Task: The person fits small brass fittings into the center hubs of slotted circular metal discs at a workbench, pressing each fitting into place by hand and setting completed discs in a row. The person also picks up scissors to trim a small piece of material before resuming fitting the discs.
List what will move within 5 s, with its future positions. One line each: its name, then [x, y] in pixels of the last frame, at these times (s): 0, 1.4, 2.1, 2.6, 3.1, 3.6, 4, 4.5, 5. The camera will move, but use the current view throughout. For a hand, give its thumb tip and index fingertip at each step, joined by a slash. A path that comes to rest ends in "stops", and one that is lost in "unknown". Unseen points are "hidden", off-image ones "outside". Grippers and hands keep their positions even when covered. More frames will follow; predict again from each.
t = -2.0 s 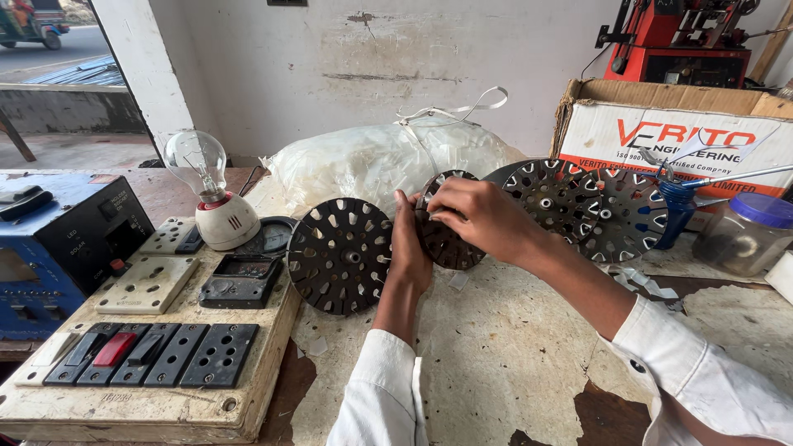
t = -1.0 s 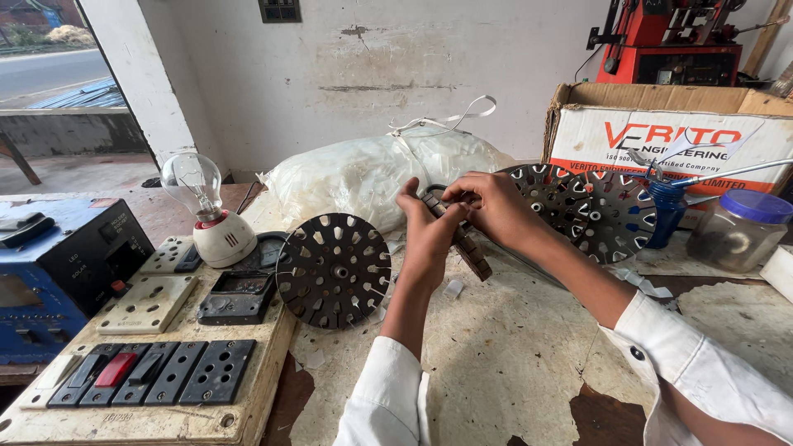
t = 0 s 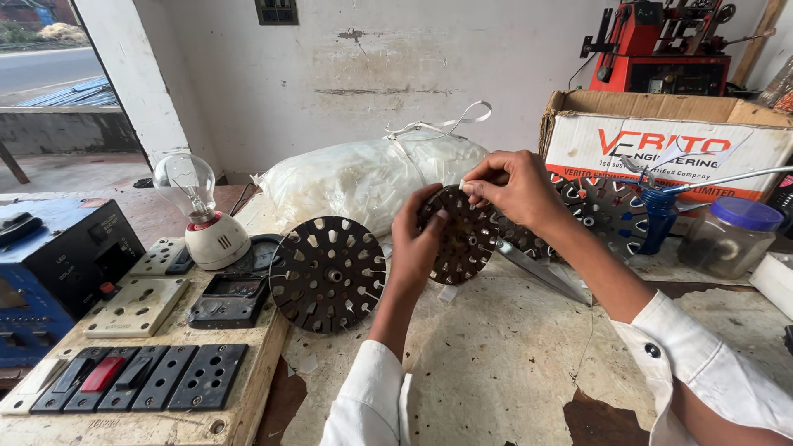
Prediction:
rusty brown slotted metal disc: [457, 235] [442, 238] stops
left hand: [445, 212]/[440, 186] [422, 212]/[423, 193] [430, 199]/[420, 198] [425, 197]/[424, 199] [428, 196]/[424, 194] [426, 195]/[425, 195] [421, 193]/[425, 193] [399, 196]/[423, 193] [402, 195]/[425, 192]
right hand: [464, 185]/[465, 183] [421, 197]/[425, 183] [426, 234]/[419, 190] [424, 231]/[424, 189] [429, 229]/[427, 189] [427, 229]/[427, 188] [428, 230]/[428, 188] [431, 184]/[422, 192] [431, 186]/[423, 193]

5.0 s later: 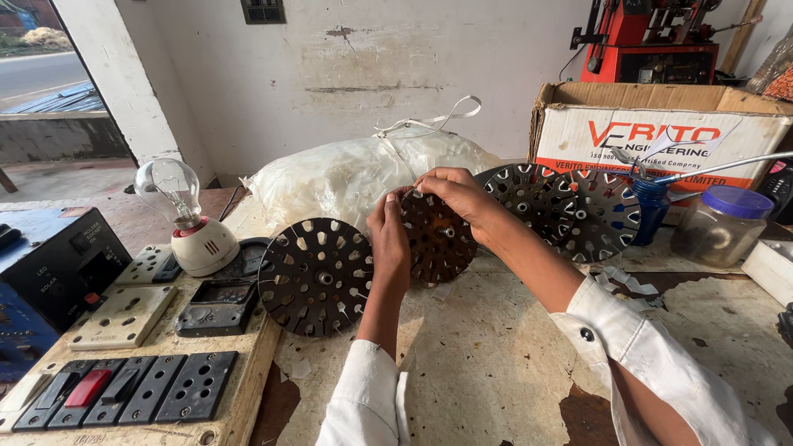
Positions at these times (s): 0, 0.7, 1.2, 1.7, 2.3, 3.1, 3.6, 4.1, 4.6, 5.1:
rusty brown slotted metal disc: [435, 235] [435, 235] [436, 235] [435, 236] [431, 235] [433, 236] [436, 233] [435, 235] [436, 252] [433, 236]
small white insulation piece: [301, 368] [301, 368] [301, 368] [301, 368] [301, 368] [301, 368] [301, 368] [301, 368] [301, 368] [355, 277]
left hand: [390, 195]/[414, 191] [391, 194]/[414, 191] [391, 193]/[412, 192] [390, 193]/[417, 191] [387, 201]/[406, 197] [379, 200]/[400, 208] [415, 215]/[405, 207] [418, 215]/[409, 211] [401, 208]/[409, 199] [406, 215]/[402, 215]
right hand: [419, 184]/[412, 192] [425, 180]/[419, 194] [424, 189]/[414, 192] [418, 187]/[419, 192] [428, 192]/[410, 193] [422, 202]/[411, 189] [447, 218]/[464, 188] [438, 237]/[450, 223] [405, 216]/[406, 210] [319, 383]/[303, 382]

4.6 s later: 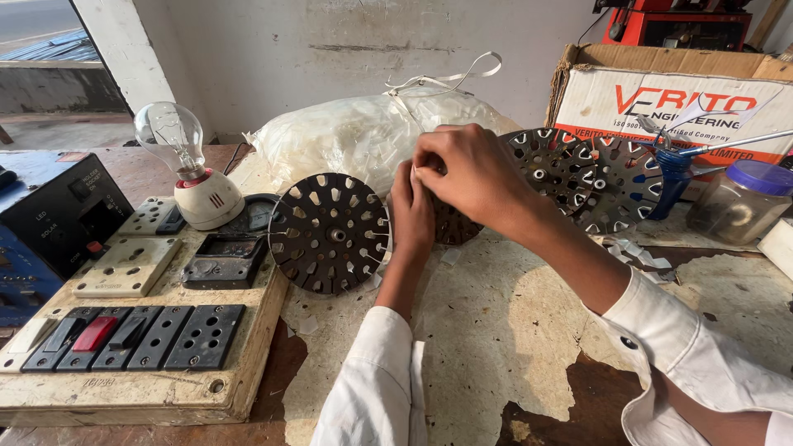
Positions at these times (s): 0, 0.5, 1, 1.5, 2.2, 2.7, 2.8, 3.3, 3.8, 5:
rusty brown slotted metal disc: [451, 213] [450, 196] [451, 200] [455, 197] [455, 198] [454, 197] [455, 196] [451, 199] [442, 207] [449, 200]
small white insulation piece: [307, 326] [365, 236] [421, 149] [428, 164] [439, 163] [434, 170] [432, 170] [425, 165] [412, 169] [417, 165]
left hand: [418, 165]/[425, 157] [423, 172]/[417, 172] [419, 176]/[419, 167] [425, 165]/[423, 161] [429, 175]/[431, 167] [434, 180]/[401, 150] [431, 182]/[406, 153] [406, 175]/[416, 161] [401, 170]/[416, 166] [406, 172]/[425, 163]
right hand: [423, 172]/[425, 166] [330, 337]/[313, 337] [425, 146]/[416, 140] [441, 164]/[437, 158] [439, 176]/[442, 160] [440, 174]/[438, 158] [438, 171]/[436, 159] [428, 164]/[429, 156] stops

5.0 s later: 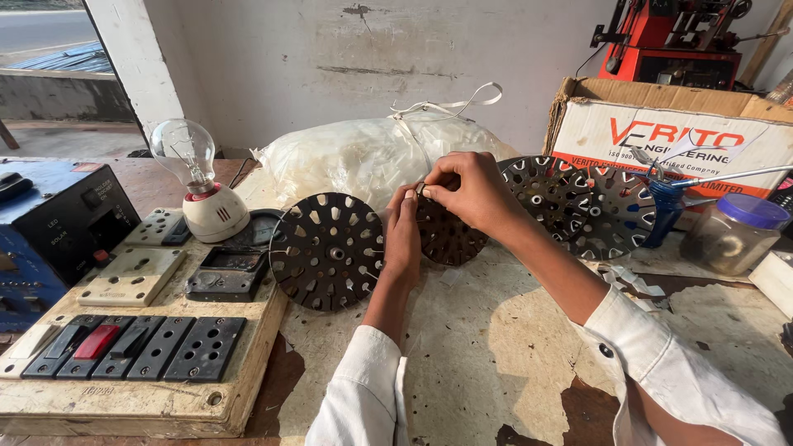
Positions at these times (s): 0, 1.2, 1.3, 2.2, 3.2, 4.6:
left hand: [409, 194]/[427, 186] [428, 187]/[423, 188] [426, 186]/[422, 189] [426, 186]/[422, 189] [429, 193]/[413, 188] [431, 195]/[417, 193]
right hand: [429, 189]/[433, 183] [426, 219]/[419, 170] [426, 219]/[418, 170] [424, 219]/[419, 169] [429, 217]/[420, 169] [427, 214]/[421, 168]

